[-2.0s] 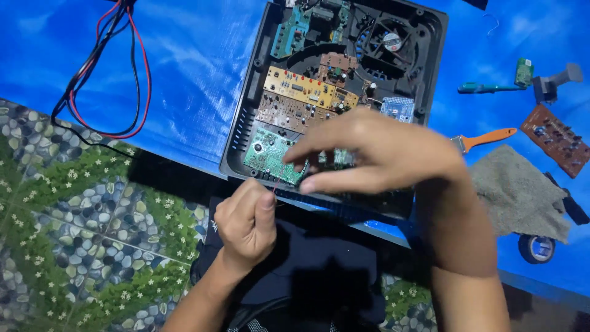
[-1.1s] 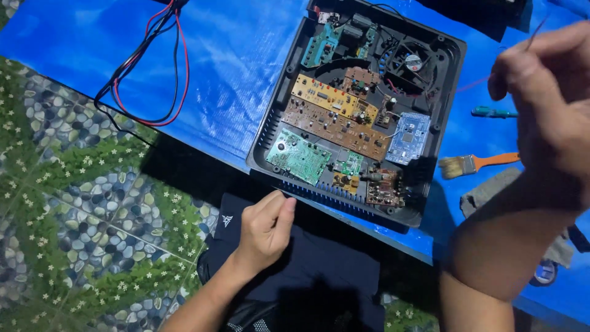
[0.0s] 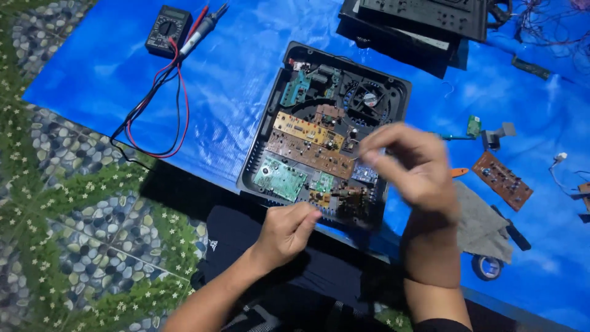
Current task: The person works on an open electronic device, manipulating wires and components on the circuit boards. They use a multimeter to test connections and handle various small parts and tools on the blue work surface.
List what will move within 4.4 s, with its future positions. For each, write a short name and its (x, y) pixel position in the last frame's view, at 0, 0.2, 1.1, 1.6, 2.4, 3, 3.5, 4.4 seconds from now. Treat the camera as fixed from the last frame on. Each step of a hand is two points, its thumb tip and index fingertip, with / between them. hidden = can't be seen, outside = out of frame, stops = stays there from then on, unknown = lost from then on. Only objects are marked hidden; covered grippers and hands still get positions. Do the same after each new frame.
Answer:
thin red wire: (343, 183) (414, 125) (377, 193) (372, 194) (356, 193) (364, 187) (418, 124) (304, 196)
left hand: (319, 209)/(312, 228) (335, 220)/(320, 233) (342, 189)/(355, 191) (335, 192)/(352, 186) (340, 211)/(337, 219) (331, 213)/(327, 222) (321, 213)/(317, 221) (298, 194)/(312, 193)
right hand: (366, 160)/(361, 159) (470, 113)/(476, 115) (412, 172)/(408, 165) (399, 186)/(397, 181) (378, 184)/(378, 178) (416, 152)/(419, 142) (479, 125)/(475, 120) (314, 203)/(309, 198)

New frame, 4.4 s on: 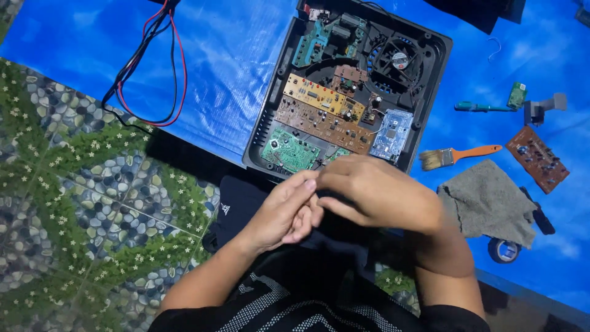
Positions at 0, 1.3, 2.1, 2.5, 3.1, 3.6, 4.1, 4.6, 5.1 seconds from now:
thin red wire: (315, 183) (293, 187) (310, 159) (307, 152) (314, 138) (316, 137) (317, 141) (320, 137) (323, 136)
left hand: (308, 178)/(325, 176) (279, 176)/(289, 184) (298, 180)/(298, 200) (291, 177)/(291, 199) (289, 176)/(291, 198) (291, 176)/(291, 199) stops
right hand: (328, 197)/(322, 187) (319, 166)/(317, 157) (322, 137)/(319, 126) (322, 130)/(317, 115) (345, 110)/(338, 97) (344, 109)/(340, 95) (339, 112)/(337, 95) (345, 105)/(343, 90) (353, 102)/(349, 88)

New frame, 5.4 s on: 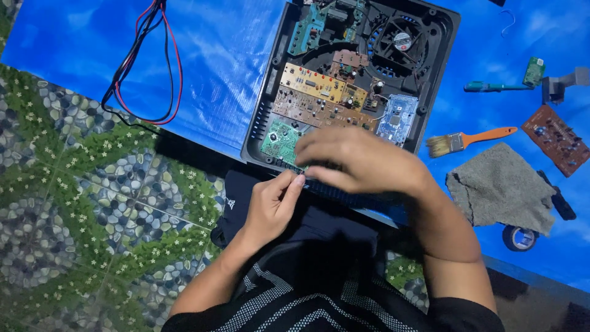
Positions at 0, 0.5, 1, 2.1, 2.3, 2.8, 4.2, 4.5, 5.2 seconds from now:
thin red wire: (305, 173) (309, 182) (327, 178) (323, 178) (320, 184) (336, 173) (305, 160) (304, 146) (319, 155)
left hand: (300, 177)/(299, 197) (302, 184)/(305, 201) (310, 191)/(309, 207) (316, 188)/(317, 193) (311, 189)/(314, 190) (307, 186)/(308, 191) (302, 154)/(322, 147) (296, 148)/(305, 161) (319, 164)/(322, 173)
right hand: (310, 167)/(298, 164) (321, 178)/(316, 178) (359, 163)/(351, 165) (345, 170)/(334, 152) (336, 184)/(334, 177) (378, 169)/(371, 161) (316, 171)/(312, 164) (322, 163)/(310, 144) (339, 164)/(328, 153)

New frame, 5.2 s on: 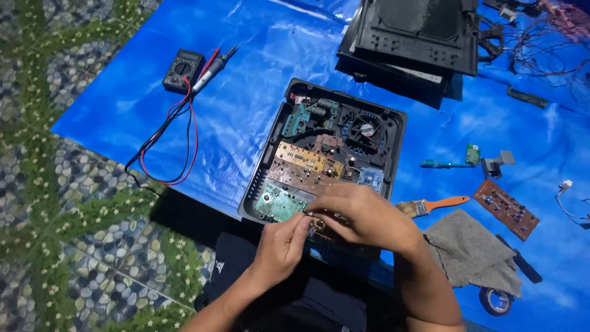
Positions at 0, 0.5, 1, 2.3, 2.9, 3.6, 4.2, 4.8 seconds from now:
thin red wire: (307, 214) (311, 220) (311, 206) (354, 168) (353, 160) (349, 161) stops
left hand: (307, 222)/(310, 231) (301, 218)/(303, 217) (295, 216)/(296, 212) (334, 175)/(338, 171) (331, 163)/(335, 161) stops
right hand: (322, 220)/(313, 210) (328, 218)/(320, 210) (329, 207)/(328, 200) (379, 174)/(371, 163) (376, 170)/(372, 159) (372, 171)/(363, 165) (364, 163)/(360, 158) (364, 166)/(360, 162)

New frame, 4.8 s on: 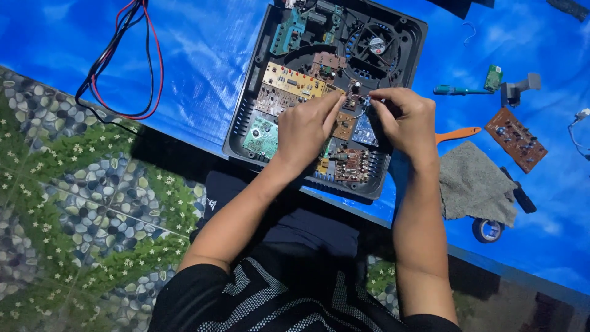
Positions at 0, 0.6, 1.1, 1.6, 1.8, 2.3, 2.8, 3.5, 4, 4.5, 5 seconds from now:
thin red wire: (358, 96) (359, 97) (359, 98) (371, 113) (377, 112) (367, 107) (345, 108) (335, 111) (340, 110) (348, 102) (349, 98)
left hand: (342, 99)/(344, 100) (342, 98)/(344, 100) (342, 97)/(344, 104) (350, 109)/(361, 114) (357, 113)/(368, 115) (349, 103)/(360, 107) (335, 94)/(351, 100) (305, 91)/(322, 88) (320, 101)/(334, 91) (322, 109)/(336, 100) (333, 110)/(330, 93)
right hand: (375, 101)/(371, 96) (376, 103)/(371, 98) (378, 102)/(374, 97) (382, 95)/(382, 87) (384, 98)/(391, 78) (378, 103)/(378, 90) (349, 121)/(348, 114) (355, 134)/(354, 132) (340, 121)/(343, 112) (366, 104)/(365, 104) (366, 109)/(369, 103)

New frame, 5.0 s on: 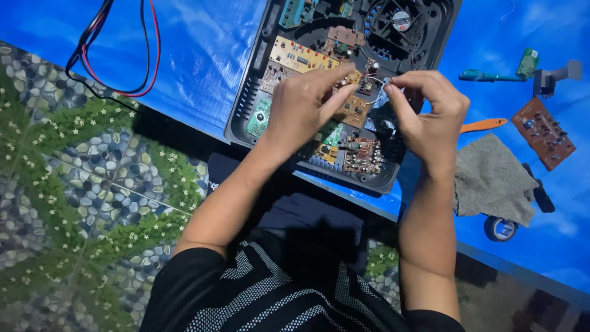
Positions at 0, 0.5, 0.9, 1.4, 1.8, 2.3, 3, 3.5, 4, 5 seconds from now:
thin red wire: (371, 74) (378, 66) (386, 66) (388, 64) (394, 56) (394, 57) (390, 57) stops
left hand: (351, 88)/(350, 67) (356, 65)/(360, 58) (360, 60)/(366, 54) (358, 58)/(364, 56) (362, 59)/(369, 54) (361, 67)/(362, 54) (359, 64)/(360, 54) stops
right hand: (390, 89)/(394, 81) (399, 82)/(399, 76) (396, 85)/(386, 82) (391, 97)/(391, 90) (398, 85)/(397, 85) (405, 75)/(405, 71) (401, 78)/(400, 75) stops

